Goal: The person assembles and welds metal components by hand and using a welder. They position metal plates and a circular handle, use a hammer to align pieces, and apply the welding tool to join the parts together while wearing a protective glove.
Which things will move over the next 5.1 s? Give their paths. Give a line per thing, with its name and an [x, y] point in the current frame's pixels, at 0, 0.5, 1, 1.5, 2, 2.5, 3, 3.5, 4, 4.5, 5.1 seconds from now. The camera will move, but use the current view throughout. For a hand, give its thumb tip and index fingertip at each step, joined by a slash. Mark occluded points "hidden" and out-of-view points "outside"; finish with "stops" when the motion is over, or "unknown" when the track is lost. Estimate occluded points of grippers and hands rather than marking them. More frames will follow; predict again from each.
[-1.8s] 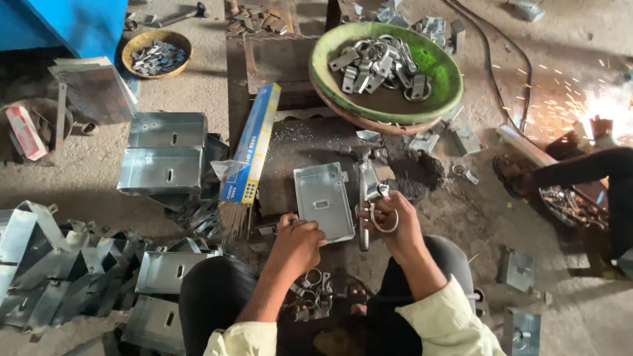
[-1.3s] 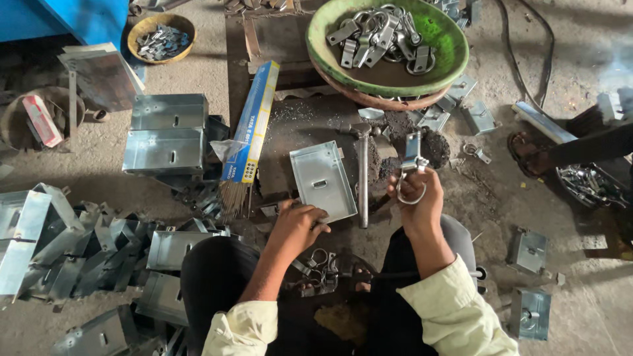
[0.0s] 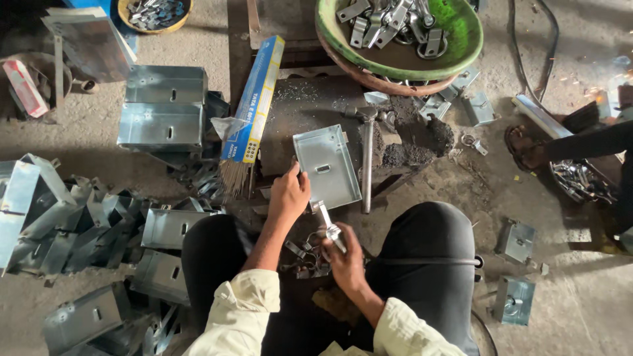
metal ring handle with tab: [329, 228] [340, 222] [368, 213] [395, 219] [372, 216] [435, 202] [427, 204] [401, 212] [397, 214] [395, 198] [325, 174]
left hand: [307, 172]/[303, 161] [311, 168]/[307, 163] [302, 168]/[297, 170] [312, 170]/[308, 174] [310, 170]/[307, 175] [335, 202]/[323, 183] [336, 211]/[329, 207] [335, 208]/[333, 209] [336, 207]/[335, 204] [332, 206]/[333, 205] [320, 190]/[314, 178]
right hand: [336, 234]/[343, 221] [344, 226]/[352, 214] [368, 220]/[374, 215] [396, 216]/[397, 217] [376, 213]/[380, 216] [441, 203]/[442, 202] [432, 203]/[434, 206] [409, 212]/[412, 208] [402, 211]/[406, 208] [409, 196]/[406, 190] [330, 162]/[328, 159]

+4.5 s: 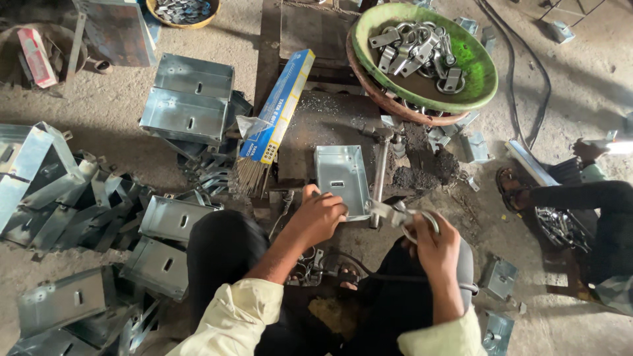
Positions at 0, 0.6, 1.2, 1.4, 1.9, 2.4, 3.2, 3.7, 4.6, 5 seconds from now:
galvanized metal box with slot: [341, 181] [342, 189] [341, 185] [346, 184] [343, 184] [329, 142] [328, 135] stops
metal ring handle with tab: [404, 218] [338, 189] [342, 189] [342, 190] [337, 191] [315, 145] [317, 144] [319, 139] [319, 143] [316, 144]
steel-handled hammer: [381, 171] [381, 171] [381, 171] [381, 171] [375, 174] [374, 184] [393, 173] [363, 176] [366, 167] [372, 156]
left hand: [342, 219]/[343, 218] [334, 202]/[329, 190] [341, 229]/[340, 181] [335, 222]/[340, 196] [333, 219]/[335, 213] [339, 109]/[321, 122] [335, 95]/[325, 109] [336, 95]/[326, 108] [339, 95]/[330, 108] [330, 95]/[320, 108]
right hand: [417, 217]/[413, 211] [343, 177]/[341, 174] [386, 185]/[388, 170] [382, 183]/[387, 171] [367, 195]/[376, 196] [369, 198]/[370, 193] [378, 207]/[387, 185] [363, 215]/[373, 190] [371, 202]/[380, 179] [373, 175]/[377, 169]

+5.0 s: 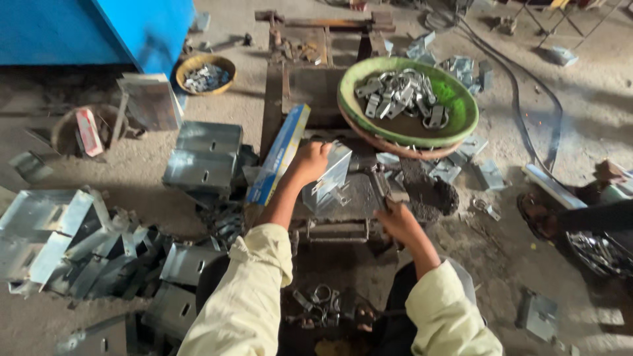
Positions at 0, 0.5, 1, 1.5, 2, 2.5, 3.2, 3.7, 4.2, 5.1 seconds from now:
galvanized metal box with slot: [328, 178] [318, 173] [321, 178] [316, 177] [318, 181] stops
metal ring handle with tab: [319, 187] [319, 164] [318, 167] [314, 169] [318, 171] stops
red and black welding electrode holder: [479, 319] [479, 319] [479, 319] [481, 314] [501, 198] [413, 173] [390, 196] [382, 198] [374, 203] [369, 204]
left hand: [327, 143]/[321, 154] [306, 200]/[303, 206] [319, 172]/[315, 155] [313, 170]/[313, 162] [310, 173]/[313, 163] [312, 179]/[315, 169] [313, 164]/[314, 162] [312, 167]/[316, 167] stops
right hand: [377, 211]/[381, 205] [386, 200]/[396, 178] [505, 320]/[506, 322] [506, 307]/[499, 298] [547, 254]/[525, 223] [452, 218]/[444, 196] [383, 229]/[407, 214] [362, 236]/[396, 211] [355, 238]/[386, 216] [354, 241]/[383, 218]

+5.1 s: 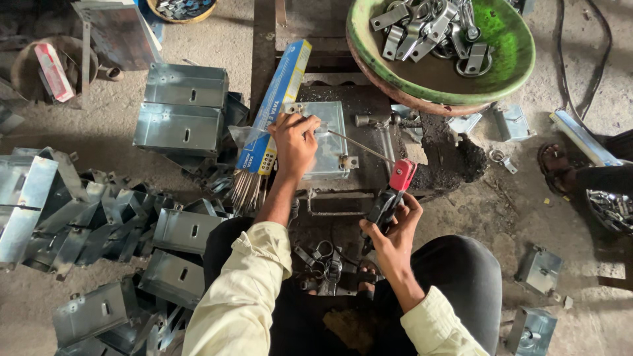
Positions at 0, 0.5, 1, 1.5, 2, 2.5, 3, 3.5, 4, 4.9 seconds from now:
right hand: [363, 222]/[400, 194] [366, 222]/[403, 194] [366, 224]/[401, 194] [370, 224]/[404, 194] [372, 221]/[403, 194] [376, 221]/[401, 196] [376, 218]/[405, 193] [372, 219]/[401, 194] stops

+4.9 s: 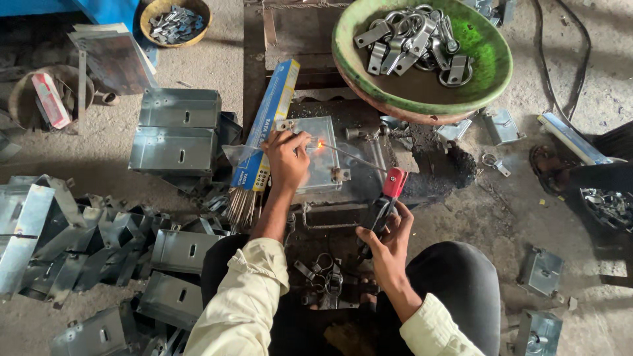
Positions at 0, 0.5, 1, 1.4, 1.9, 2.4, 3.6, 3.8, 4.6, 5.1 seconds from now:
galvanized metal box with slot: [315, 154] [314, 154] [313, 152] [313, 155] [314, 153] [312, 154] [312, 153] [316, 149] [302, 148] [310, 154]
red and black welding electrode holder: [384, 206] [383, 205] [384, 203] [379, 205] [375, 207] [379, 205] [448, 205] [498, 219] [493, 300] [508, 317]
left hand: [304, 142]/[309, 137] [303, 143]/[308, 136] [303, 143]/[308, 137] [301, 144]/[308, 138] [298, 145]/[305, 135] [303, 142]/[308, 138] [303, 141]/[309, 136] [302, 137]/[308, 134] [295, 136]/[284, 123] [344, 182]/[282, 171]
right hand: [361, 230]/[391, 201] [362, 229]/[390, 200] [361, 228]/[392, 200] [358, 230]/[389, 201] [353, 234]/[387, 202] [353, 231]/[389, 201] [438, 216]/[450, 202] [518, 227]/[487, 212] [501, 292]/[494, 302] [395, 225]/[394, 219]

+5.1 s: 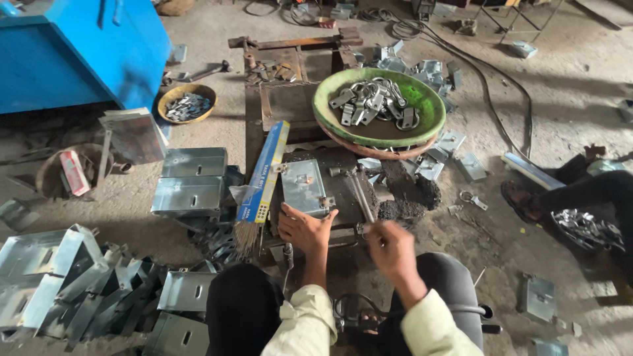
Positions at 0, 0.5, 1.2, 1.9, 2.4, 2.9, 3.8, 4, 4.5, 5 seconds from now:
galvanized metal box with slot: [304, 188] [303, 179] [332, 214] [324, 220] [323, 224] [323, 220] [325, 219] [324, 222] [333, 207] [320, 193]
metal ring handle with tab: [307, 180] [306, 170] [331, 218] [326, 228] [324, 234] [322, 231] [322, 230] [322, 232] [324, 209] [327, 183]
steel-handled hammer: [361, 198] [365, 196] [373, 198] [373, 198] [364, 194] [364, 205] [351, 219] [366, 205] [372, 202] [372, 202]
red and black welding electrode holder: [488, 318] [488, 318] [488, 318] [488, 318] [488, 318] [488, 318] [488, 318] [488, 318] [488, 318] [501, 312]
left hand: [334, 210]/[282, 203] [327, 197]/[282, 195] [291, 243]/[323, 228] [289, 254]/[321, 238] [297, 257]/[346, 249] [299, 258]/[348, 247] [302, 255]/[352, 251] [303, 254]/[351, 249] [331, 232]/[297, 213] [305, 214]/[279, 164]
right hand: [374, 231]/[373, 228] [358, 230]/[359, 226] [322, 264]/[323, 236] [328, 264]/[320, 243] [375, 231]/[378, 213] [362, 235]/[364, 222] [359, 245]/[364, 221] [364, 208]/[365, 187] [483, 240]/[486, 231] [504, 300]/[476, 308]

